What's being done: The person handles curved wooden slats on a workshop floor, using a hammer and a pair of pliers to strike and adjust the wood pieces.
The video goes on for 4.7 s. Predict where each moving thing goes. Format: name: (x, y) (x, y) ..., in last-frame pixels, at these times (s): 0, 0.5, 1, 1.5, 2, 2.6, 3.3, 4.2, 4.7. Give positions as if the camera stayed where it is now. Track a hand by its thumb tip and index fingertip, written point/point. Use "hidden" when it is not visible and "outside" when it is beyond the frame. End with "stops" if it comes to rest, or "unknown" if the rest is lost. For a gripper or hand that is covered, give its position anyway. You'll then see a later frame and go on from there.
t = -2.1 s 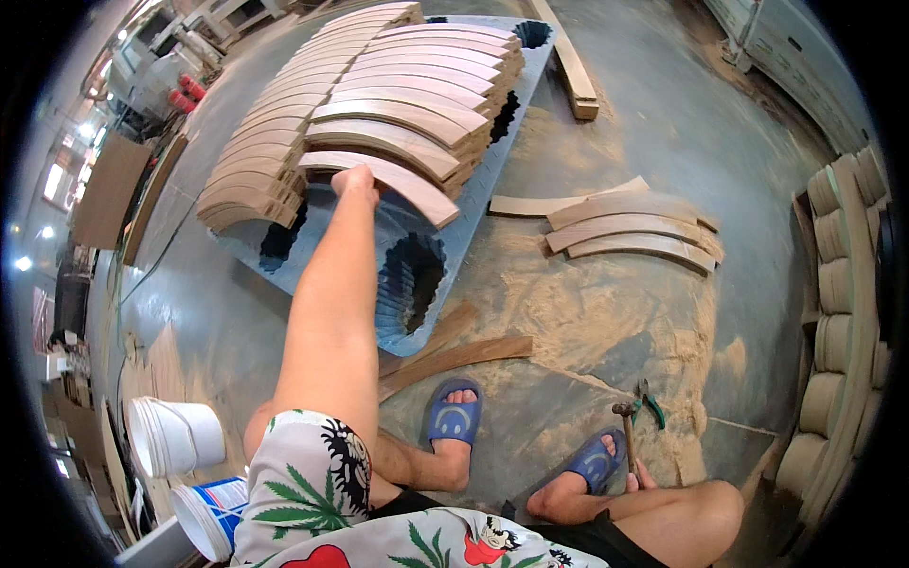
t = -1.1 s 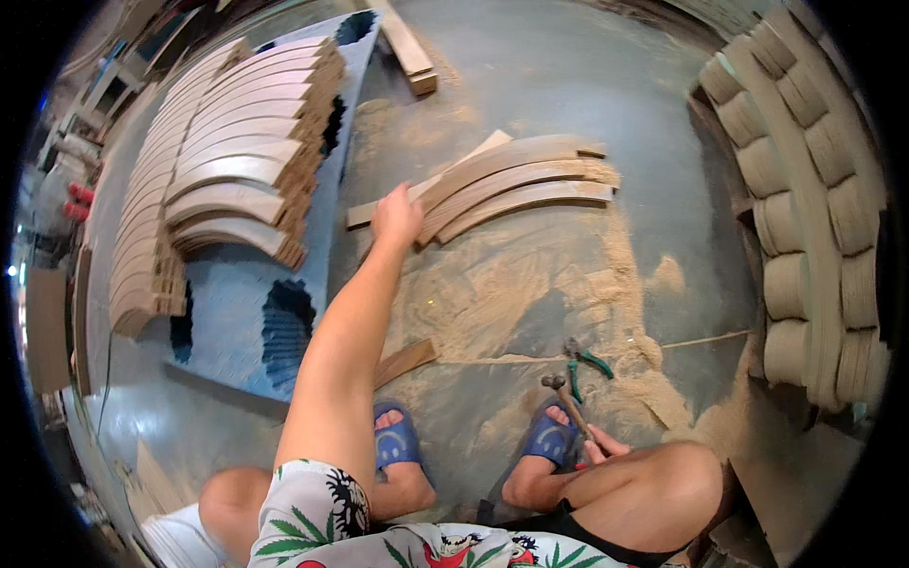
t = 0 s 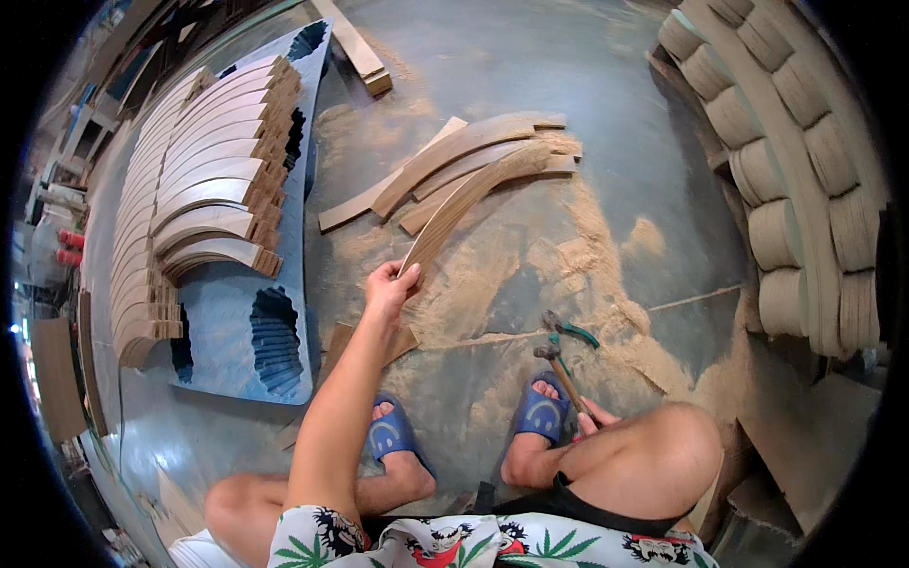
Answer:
hammer with wooden handle: (567, 381) (568, 371) (569, 355) (558, 325) (548, 300) (509, 367) (568, 278) (513, 376) (591, 256)
curved brown wooden slat: (462, 196) (477, 241) (489, 296) stops
left hand: (416, 264)/(413, 264) (413, 307)/(408, 304) (465, 378)/(439, 380) (484, 371)/(460, 342) (483, 373)/(470, 347) (482, 379)/(459, 350) stops
right hand: (584, 418)/(589, 399) (589, 412)/(596, 393) (586, 393)/(594, 374) (574, 359)/(569, 356) (566, 325)/(564, 311) (547, 386)/(535, 367) (590, 303)/(583, 287) (555, 390)/(538, 375) (608, 287)/(605, 264)

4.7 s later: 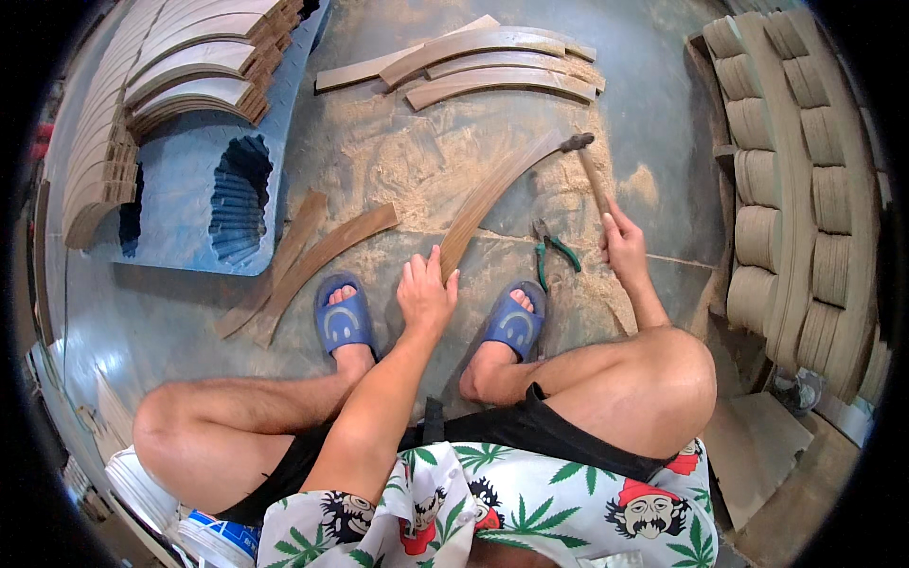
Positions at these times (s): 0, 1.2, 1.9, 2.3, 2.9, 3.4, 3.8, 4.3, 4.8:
hammer with wooden handle: (594, 182) (553, 235) (530, 254) (525, 251) (526, 239) (497, 270) (495, 286) (584, 194) (491, 281)
curved brown wooden slat: (481, 200) (493, 197) (491, 195) (503, 200) stops
left hand: (455, 274)/(434, 247) (446, 278)/(448, 252) (458, 274)/(445, 239) (451, 275)/(451, 239) (461, 264)/(463, 236) (444, 273)/(435, 246) stops
right hand: (604, 216)/(604, 194) (565, 274)/(564, 251) (547, 295)/(546, 272) (540, 290)/(544, 262) (541, 281)/(543, 252) (535, 290)/(524, 272) (538, 318)/(520, 296) (595, 231)/(599, 204) (528, 315)/(516, 291)

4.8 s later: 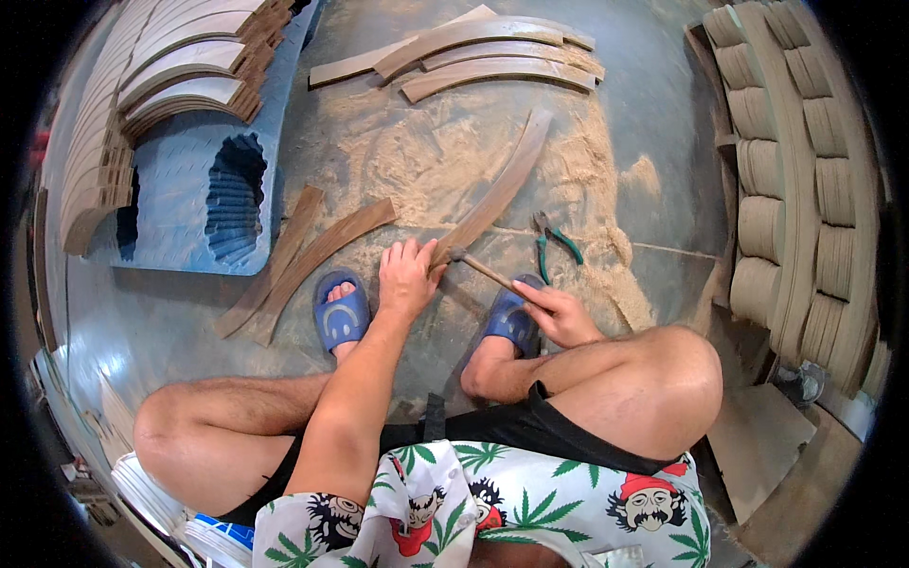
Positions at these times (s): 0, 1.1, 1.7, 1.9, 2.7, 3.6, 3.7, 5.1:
hammer with wooden handle: (491, 274) (479, 276) (516, 244) (496, 268) (499, 270) (590, 179) (580, 182) (519, 240)
right hand: (530, 308)/(517, 284) (527, 305)/(506, 283) (544, 274)/(535, 254) (526, 300)/(517, 273) (532, 303)/(520, 277) (600, 223)/(603, 194) (589, 229)/(590, 205) (545, 276)/(537, 253)

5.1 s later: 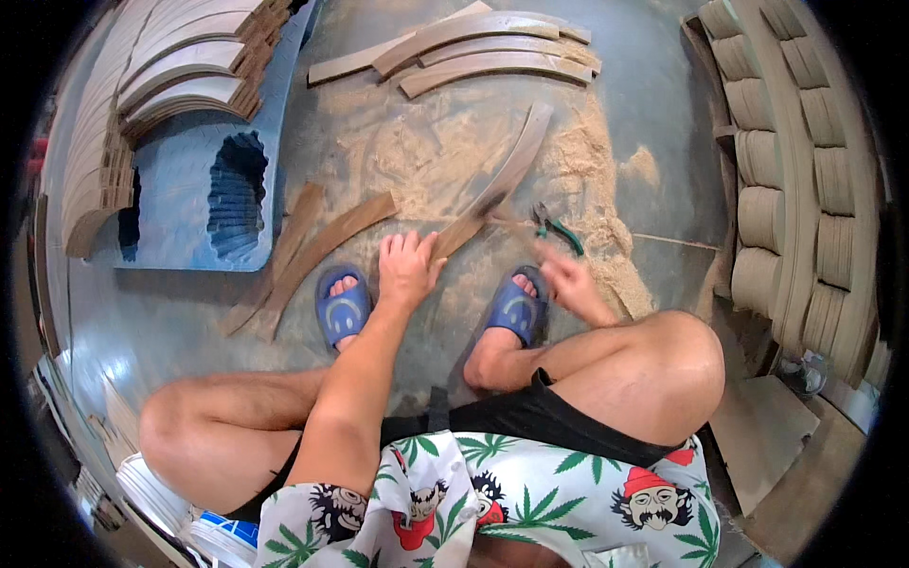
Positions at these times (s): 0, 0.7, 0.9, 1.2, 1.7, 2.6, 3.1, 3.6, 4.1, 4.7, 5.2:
hammer with wooden handle: (518, 231) (512, 231) (529, 222) (564, 226) (587, 201) (312, 34) (265, 217) (234, 234) (234, 236) (234, 236) (251, 237)
curved brown wooden slat: (498, 190) (471, 240) (470, 238) (474, 234) (445, 185) (191, 299) (231, 317) (232, 322) (233, 322) (235, 316) (230, 311)
left hand: (442, 260)/(434, 233) (432, 291)/(414, 256) (462, 264)/(443, 223) (478, 260)/(465, 220) (436, 193)/(450, 184) (187, 292)/(204, 298) (226, 310)/(242, 321) stops
right hand: (544, 267)/(537, 245) (536, 270)/(530, 248) (548, 263)/(547, 240) (565, 266)/(564, 248) (588, 244)/(588, 227) (386, 111)/(363, 64) (308, 247)/(286, 213) (286, 255)/(247, 234) (286, 254)/(247, 234) (295, 253)/(251, 237) (314, 220)/(260, 229)

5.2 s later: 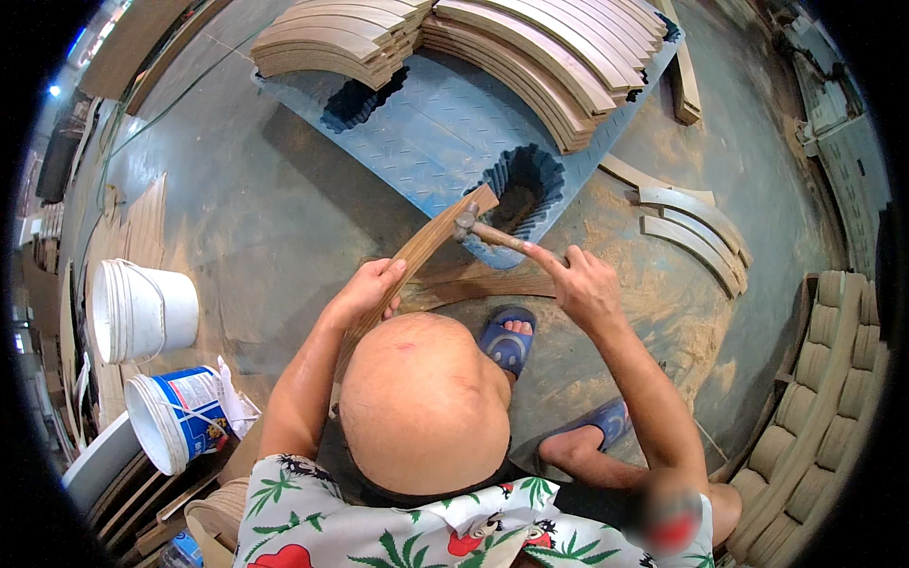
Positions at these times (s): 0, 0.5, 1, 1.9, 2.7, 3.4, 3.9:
hammer with wooden handle: (503, 239) (520, 234) (535, 225) (499, 228) (493, 235) (497, 237) (495, 228)
right hand: (561, 272)/(526, 243) (543, 281)/(538, 244) (539, 265)/(538, 241) (534, 281)/(523, 239) (538, 282)/(518, 240) (538, 278)/(522, 239) (529, 269)/(518, 229)

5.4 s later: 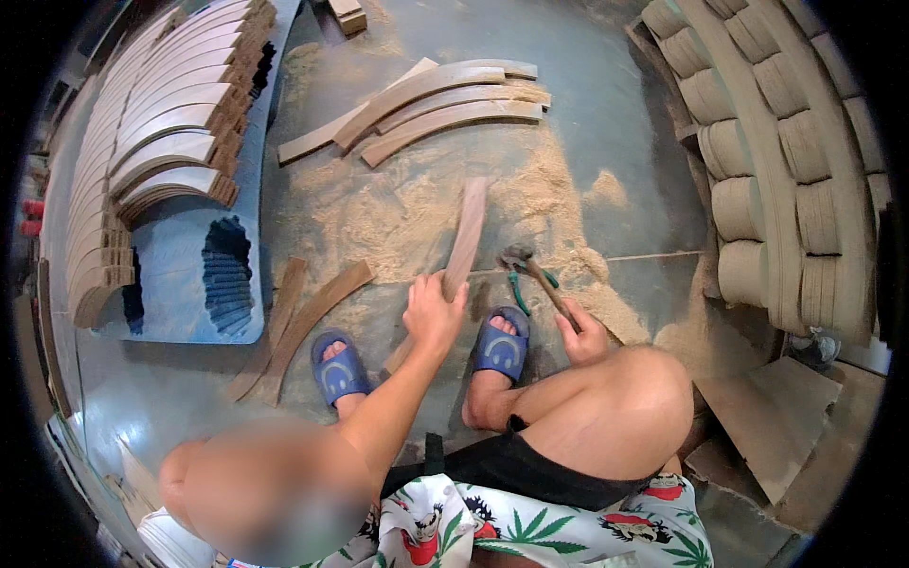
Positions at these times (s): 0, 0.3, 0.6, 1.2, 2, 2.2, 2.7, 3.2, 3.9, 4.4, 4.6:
hammer with wooden handle: (545, 285) (510, 286) (495, 287) (530, 232) (505, 268) (494, 289) (542, 199) (533, 209) (556, 212) (510, 246) (499, 252)
left hand: (466, 286)/(441, 275) (465, 315)/(444, 299) (464, 319)/(453, 289) (448, 312)/(451, 279) stops
right hand: (558, 318)/(565, 300) (541, 311)/(534, 287) (535, 303)/(521, 282) (552, 247)/(544, 230) (542, 285)/(526, 265) (543, 301)/(520, 285) (569, 220)/(560, 206) (557, 232)/(546, 222) (569, 250)/(559, 229) (546, 256)/(532, 245) (537, 272)/(522, 255)

